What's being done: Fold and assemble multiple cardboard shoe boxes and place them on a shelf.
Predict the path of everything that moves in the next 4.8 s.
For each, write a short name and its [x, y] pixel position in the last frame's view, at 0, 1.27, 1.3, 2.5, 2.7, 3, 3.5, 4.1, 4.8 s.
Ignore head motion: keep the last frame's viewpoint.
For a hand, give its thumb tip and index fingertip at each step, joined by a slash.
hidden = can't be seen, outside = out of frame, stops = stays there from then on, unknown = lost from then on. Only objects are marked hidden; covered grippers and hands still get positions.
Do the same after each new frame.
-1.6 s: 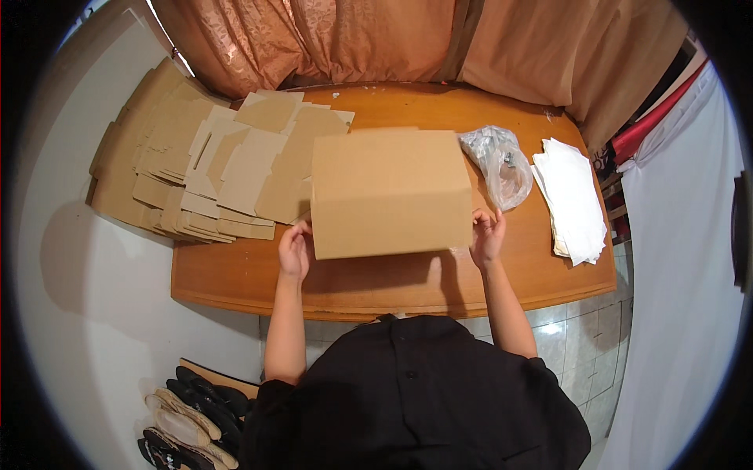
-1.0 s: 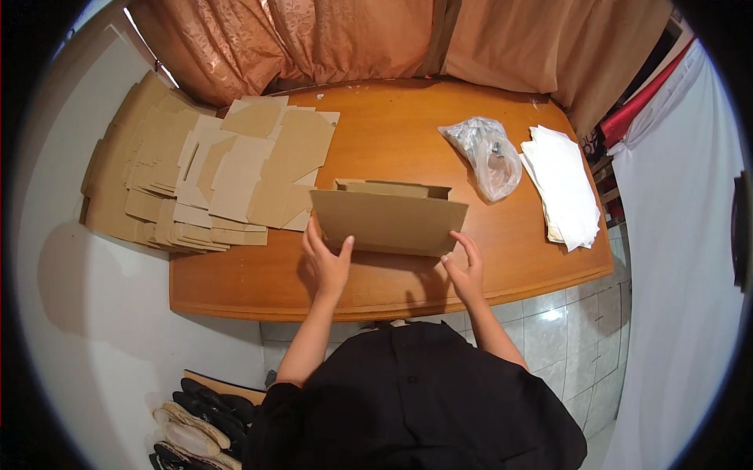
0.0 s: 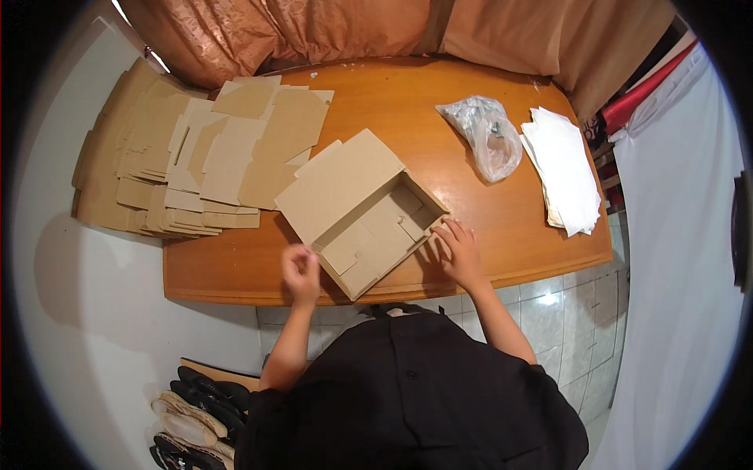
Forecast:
brown cardboard shoe box: [371, 226] [383, 231] [383, 231] [410, 223] [433, 212] [483, 205] stops
white tissue paper sheet: [564, 168] [564, 168] [564, 168] [564, 168] [564, 168] [564, 168] [563, 171] [588, 200] [513, 160]
left hand: [315, 256]/[301, 244] [385, 272]/[366, 236] [385, 272]/[366, 236] [406, 268]/[387, 230] [429, 259]/[412, 223] [461, 203]/[455, 188] [499, 210]/[496, 199] [556, 216]/[566, 206] [485, 151]/[474, 153]
right hand: [445, 247]/[440, 228] [397, 263]/[411, 236] [399, 263]/[411, 241] [414, 261]/[425, 232] [478, 224]/[468, 205] [559, 196]/[565, 188] [559, 199]/[555, 202] [604, 239]/[608, 231] [551, 228]/[539, 229]

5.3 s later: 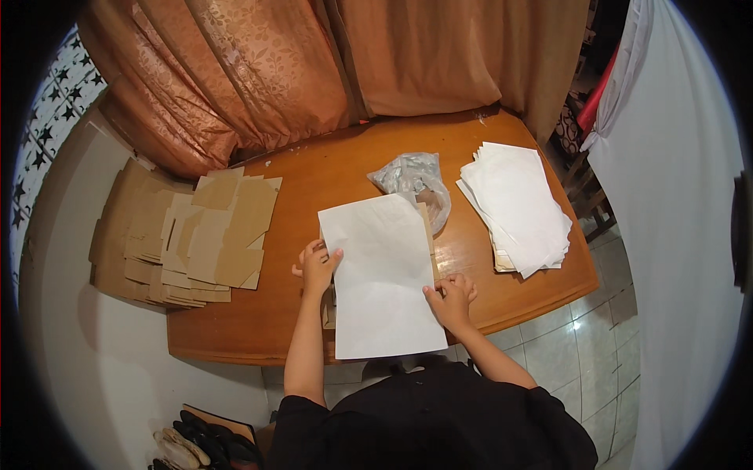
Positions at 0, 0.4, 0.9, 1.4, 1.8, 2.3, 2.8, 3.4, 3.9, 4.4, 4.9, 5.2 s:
brown cardboard shoe box: [428, 253] [428, 253] [428, 253] [428, 253] [428, 253] [365, 268] [363, 268] [367, 268] [343, 261] stops
white tissue paper sheet: [381, 277] [382, 284] [384, 290] [394, 299] [393, 292] [385, 290] [383, 290] [386, 294] [364, 292] stops
small silica gel packet: hidden hidden hidden hidden hidden hidden hidden hidden hidden hidden [418, 188] [411, 218]
left hand: [341, 251]/[334, 253] [345, 254]/[334, 250] [398, 306]/[418, 294] [405, 309]/[423, 303] [389, 312]/[408, 303] [384, 317]/[386, 310] [366, 299]/[365, 294] [363, 293]/[367, 277] [345, 285]/[343, 272] [324, 290]/[312, 271] stops
right hand: [426, 291]/[436, 293] [425, 297]/[437, 287] [464, 313]/[483, 299] [456, 330]/[474, 319] [457, 311]/[471, 297] [430, 316]/[437, 298] [420, 296]/[421, 279] [420, 287]/[415, 278] [411, 272]/[417, 251] [427, 198]/[426, 195] [425, 194]/[428, 192] [416, 223]/[419, 220]

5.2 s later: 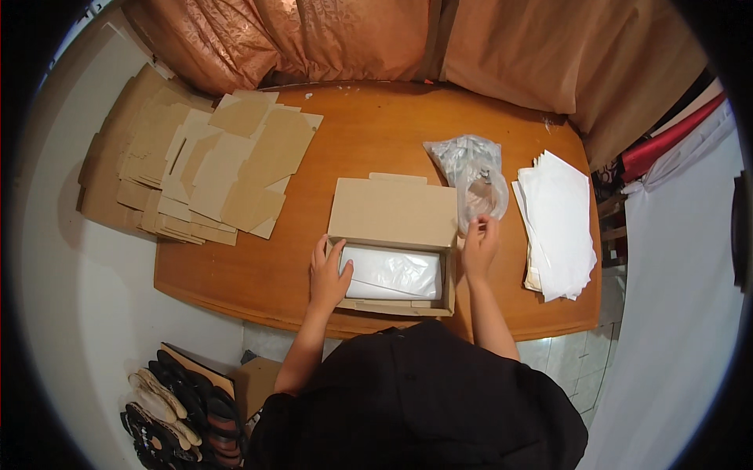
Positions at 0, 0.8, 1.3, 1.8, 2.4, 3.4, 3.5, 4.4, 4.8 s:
brown cardboard shoe box: [393, 255] [384, 264] [369, 280] [377, 273] [379, 265] [344, 321] [315, 348] outside hidden
small silica gel packet: [481, 226] [376, 278] [376, 278] hidden hidden hidden hidden hidden hidden
left hand: [349, 264]/[342, 243] [359, 310]/[353, 302] [330, 280]/[296, 251] [350, 281]/[322, 243] [339, 273]/[330, 254] [345, 343]/[330, 327] [333, 368]/[315, 352] outside unknown
right hand: [470, 221]/[473, 218] [458, 215]/[471, 206] [435, 261]/[472, 239] [409, 303]/[449, 283] [450, 271]/[462, 258] [399, 358]/[394, 303] [385, 376]/[371, 319] outside unknown

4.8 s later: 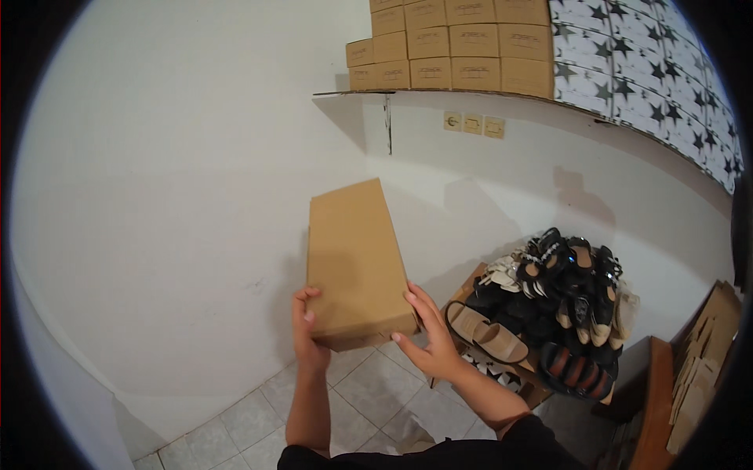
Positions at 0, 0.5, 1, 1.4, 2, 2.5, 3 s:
brown cardboard shoe box: [358, 266] [322, 87] [318, 56] [329, 31] [362, 26] [362, 26] hidden
left hand: [308, 311]/[316, 290] [284, 107]/[286, 96] [302, 67]/[291, 50] [309, 36]/[315, 27] [347, 36]/[348, 32] [386, 225]/[393, 218] [457, 294]/[468, 292]
right hand: [397, 334]/[406, 290] [339, 124]/[340, 82] [333, 68]/[327, 38] [344, 41]/[337, 22] [366, 48]/[376, 37] [426, 212]/[428, 203] [482, 331]/[493, 328]

